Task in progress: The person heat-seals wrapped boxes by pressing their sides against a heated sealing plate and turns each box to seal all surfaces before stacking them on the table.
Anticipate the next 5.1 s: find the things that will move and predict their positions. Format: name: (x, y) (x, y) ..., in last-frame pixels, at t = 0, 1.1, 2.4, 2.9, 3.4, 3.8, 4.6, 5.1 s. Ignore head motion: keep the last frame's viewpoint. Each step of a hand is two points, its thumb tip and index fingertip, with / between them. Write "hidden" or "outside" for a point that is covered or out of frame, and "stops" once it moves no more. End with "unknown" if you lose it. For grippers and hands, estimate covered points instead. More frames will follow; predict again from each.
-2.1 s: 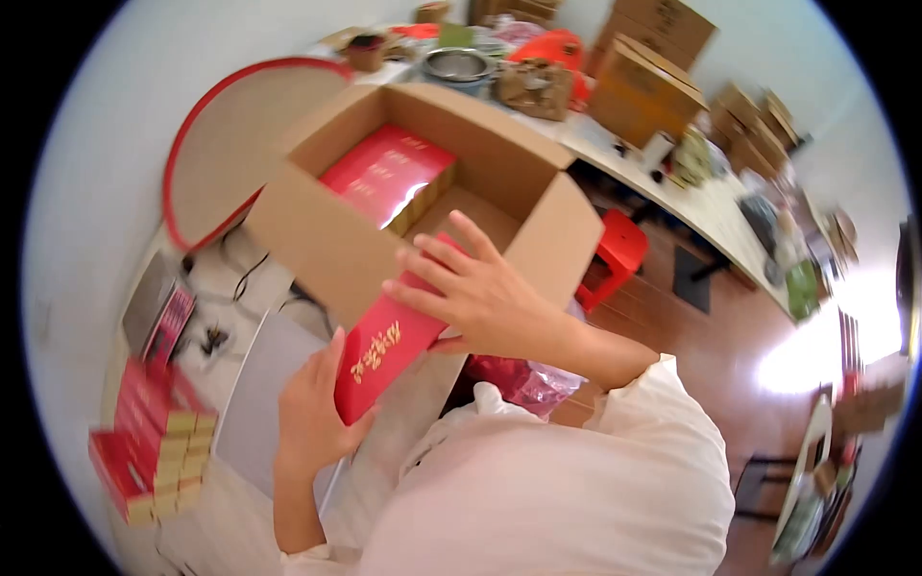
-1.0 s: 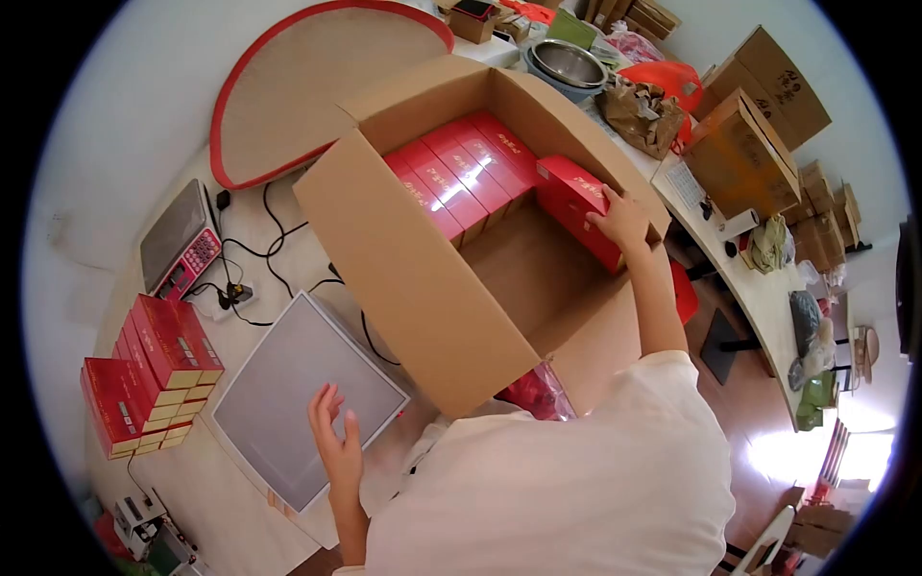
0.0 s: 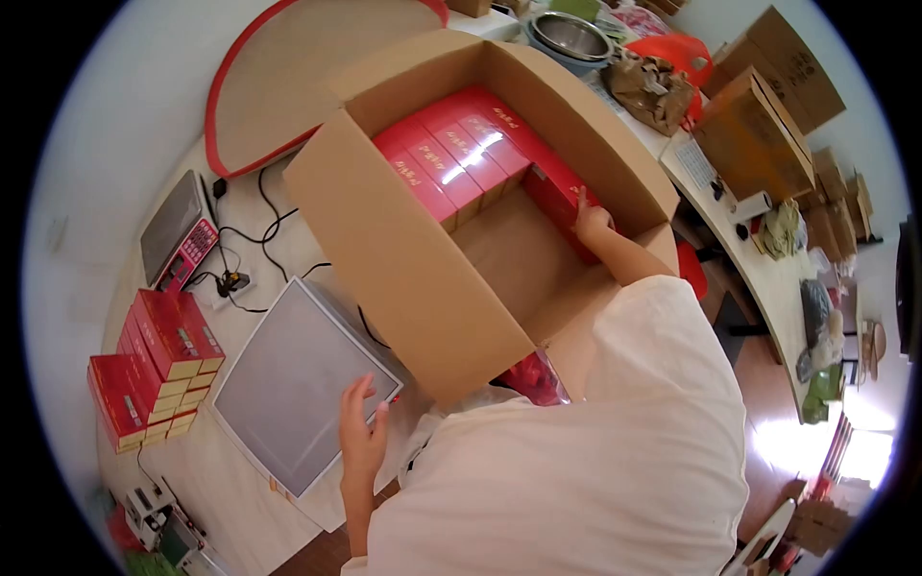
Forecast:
red wrapped gift box: (566, 204) hidden hidden hidden hidden hidden (544, 228) (544, 228)
red wrapped gift box: (102, 406) (102, 406) (115, 417) (172, 489) (261, 487) (300, 451) (306, 447) (303, 440)
red wrapped gift box: (121, 397) (121, 397) (116, 393) (161, 440) (250, 436) (280, 410) stops
left hand: (383, 405)/(368, 377) (214, 508)/(196, 500) (102, 430)/(109, 408) (182, 513)/(179, 486) (277, 509)/(264, 488) (306, 464)/(302, 456) (243, 459)/(257, 445) (244, 463)/(266, 447)
right hand: (578, 227)/(582, 189) (225, 393)/(204, 377) (103, 394)/(115, 388) (135, 451)/(151, 429) (213, 447)/(236, 434) (242, 418)/(258, 416) (291, 384)/(297, 360) (279, 365)/(281, 350)

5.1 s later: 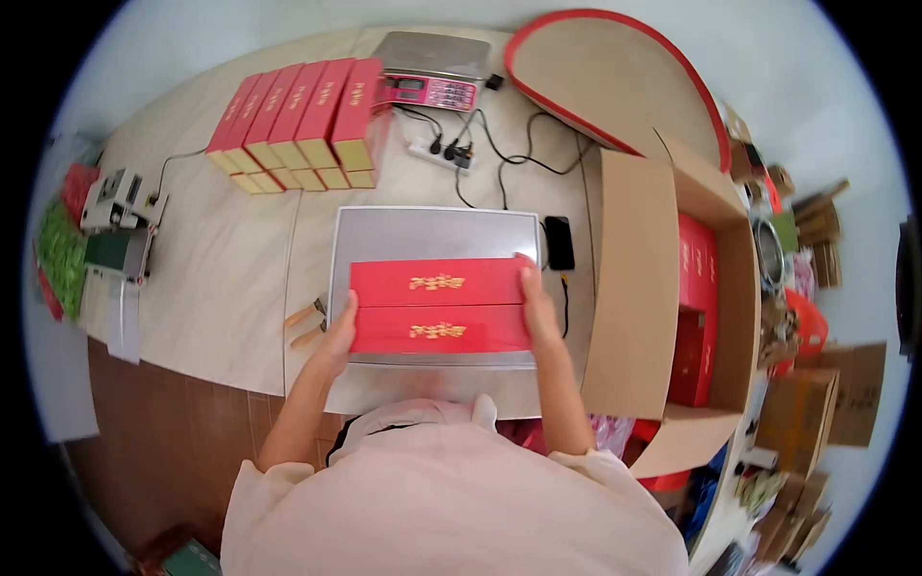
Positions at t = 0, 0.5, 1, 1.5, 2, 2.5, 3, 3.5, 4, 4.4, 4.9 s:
red wrapped gift box: (439, 330) (411, 311) (338, 329) (443, 317) (427, 314) (419, 313) (419, 313) (411, 317) (393, 263) (416, 268) (418, 286)
red wrapped gift box: (438, 282) (406, 262) (330, 282) (444, 270) (426, 268) (423, 264) (407, 273) (410, 271) (460, 230) (482, 272) (482, 281)
left hand: (352, 289)/(375, 296) (326, 279)/(343, 283) (253, 300)/(278, 300) (360, 269)/(369, 267) (343, 270)/(356, 269) (302, 289)/(317, 279) (368, 369)/(379, 355) (375, 334)/(371, 322) (401, 290)/(372, 258) (416, 319)/(392, 271) unknown
right hand: (527, 266)/(516, 255) (493, 238)/(487, 232) (407, 255)/(402, 247) (534, 265)/(528, 257) (507, 262)/(511, 254) (498, 256)/(511, 241) (380, 218)/(389, 220) (353, 271)/(370, 265) (436, 291)/(475, 210) (469, 332)/(518, 262) (577, 307)/(570, 263)

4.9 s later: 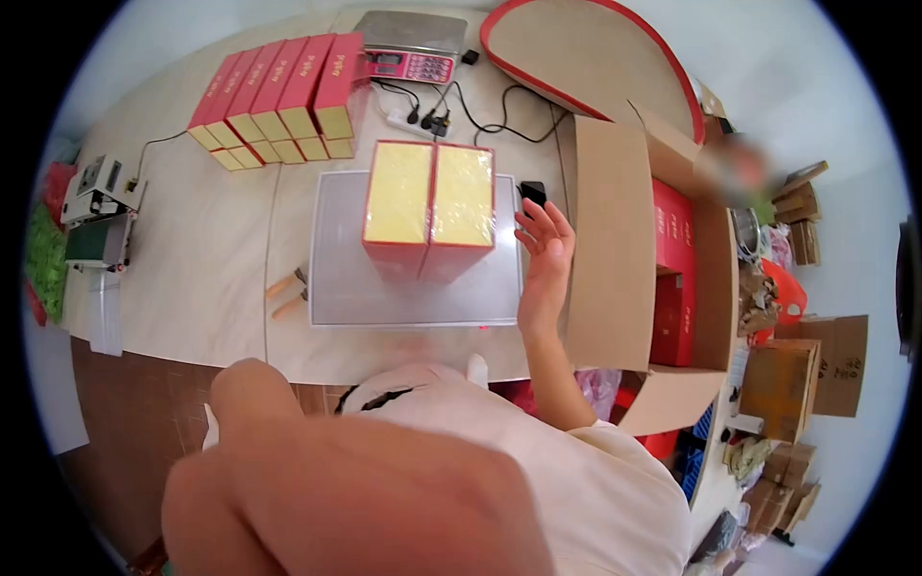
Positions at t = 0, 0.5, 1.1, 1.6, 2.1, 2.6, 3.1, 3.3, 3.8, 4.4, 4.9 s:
red wrapped gift box: (398, 210) (398, 210) (398, 210) (398, 210) (408, 208) (420, 215) (396, 274) (398, 275) (402, 277) (475, 271) (388, 275)
red wrapped gift box: (461, 213) (461, 213) (461, 213) (461, 213) (471, 210) (485, 213) (408, 227) (398, 229) (406, 230) (472, 224) (382, 231)
right hand: (555, 238)/(547, 203) (566, 261)/(545, 226) unknown

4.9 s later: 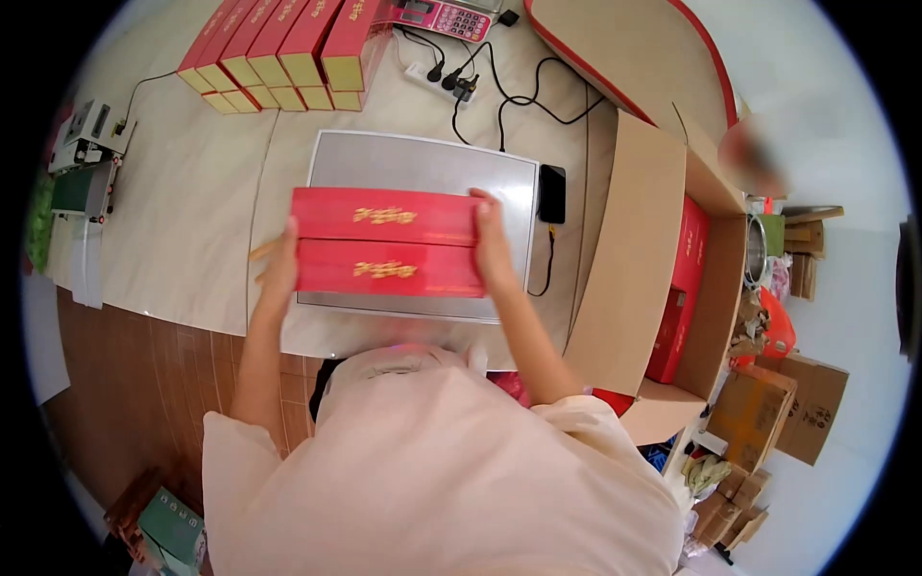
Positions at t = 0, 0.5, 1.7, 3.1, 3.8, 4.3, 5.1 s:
red wrapped gift box: (386, 268) (364, 266) (414, 200) (414, 200) (414, 200) (414, 200) (403, 205)
red wrapped gift box: (385, 216) (367, 210) (488, 198) (488, 198) (488, 198) (488, 198) (483, 207)
left hand: (289, 219)/(300, 224) (254, 210)/(280, 216) (284, 262)/(284, 240) (354, 260)/(361, 211) (331, 262)/(352, 231) (328, 244)/(352, 216) (355, 165)/(376, 154)
right hand: (485, 203)/(471, 195) (464, 199)/(453, 189) (456, 159)/(454, 154) (546, 252)/(522, 209) (558, 246)/(529, 217) (553, 236)/(524, 212) (513, 189)/(483, 179)

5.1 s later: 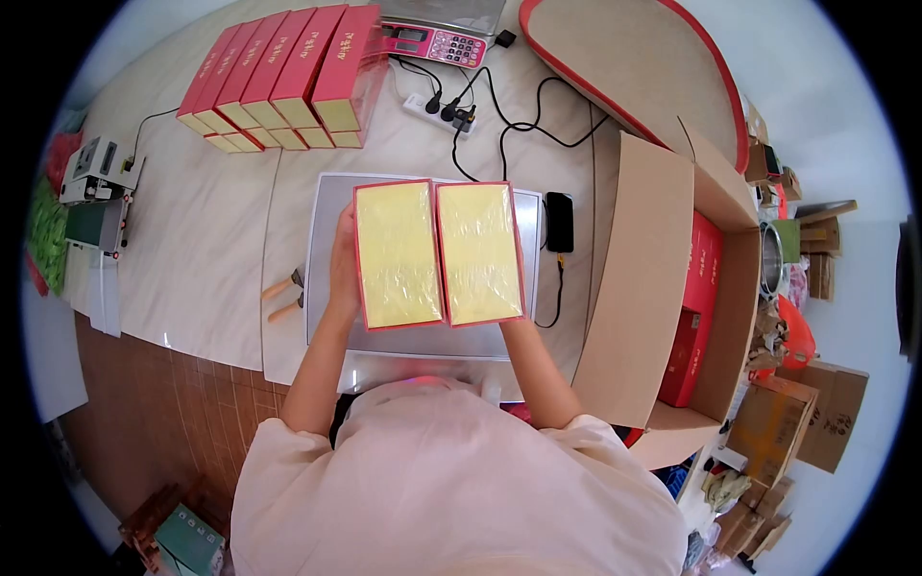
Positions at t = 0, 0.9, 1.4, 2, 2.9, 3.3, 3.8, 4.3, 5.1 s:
red wrapped gift box: (398, 256) (353, 392) (261, 333) (220, 349) (309, 265) (457, 392) (441, 370) (312, 247) (194, 359)
red wrapped gift box: (480, 252) (476, 364) (466, 392) (394, 316) (587, 392) (630, 436) (623, 413) (578, 396) (409, 317)
left hand: (347, 221)/(370, 204) (369, 352)/(397, 340) (225, 328)/(254, 310) (175, 369)/(206, 337) (248, 290)/(270, 248) (445, 417)/(490, 388) (438, 406)/(479, 379) (275, 287)/(257, 220) (157, 419)/(165, 370)
right hand: (510, 230)/(482, 219) (516, 351)/(501, 337) (458, 396)/(455, 359) (378, 310)/(372, 264) (578, 385)/(559, 360) (641, 436)/(636, 404) (628, 412)/(614, 375) (618, 406)/(599, 381) (399, 295)/(390, 261)

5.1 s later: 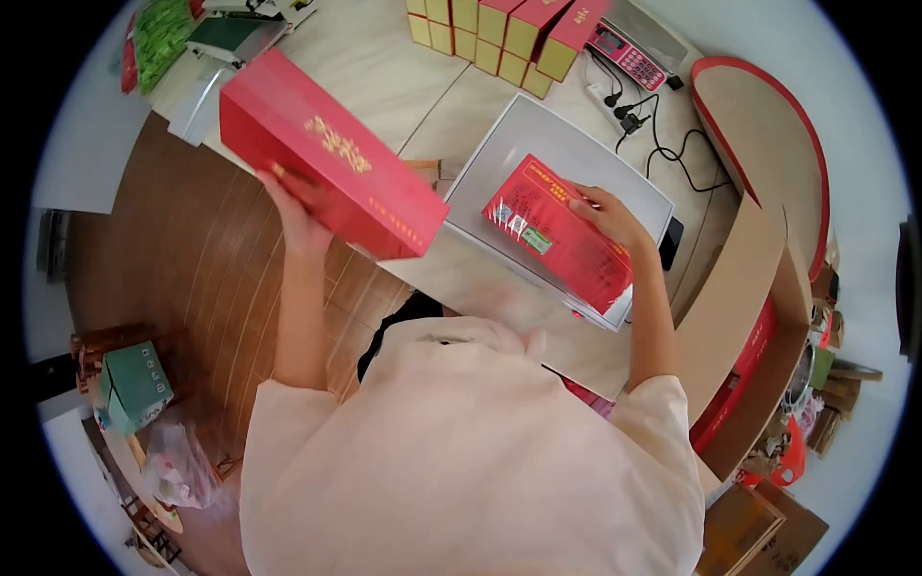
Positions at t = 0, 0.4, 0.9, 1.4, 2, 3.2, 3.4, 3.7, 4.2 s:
red wrapped gift box: (331, 156) (375, 221) (355, 239) (376, 226) stops
red wrapped gift box: (559, 233) (559, 227) (555, 198) (568, 148) (567, 264) (658, 272) (641, 254) (598, 236) (572, 192)
left hand: (256, 172)/(296, 143) (356, 222)/(331, 191) (373, 259)/(369, 212) (381, 244)/(398, 209) (414, 244)/(403, 210) (573, 279)/(580, 255) (537, 269)/(544, 249) (482, 269)/(485, 250) (476, 259)/(479, 245)
right hand: (571, 205)/(568, 180) (555, 264)/(580, 199) (552, 242)/(562, 180) (560, 175)/(576, 124) (557, 307)/(575, 245) (696, 286)/(668, 258) (618, 264)/(666, 234) (578, 254)/(616, 216) (548, 206)/(588, 165)

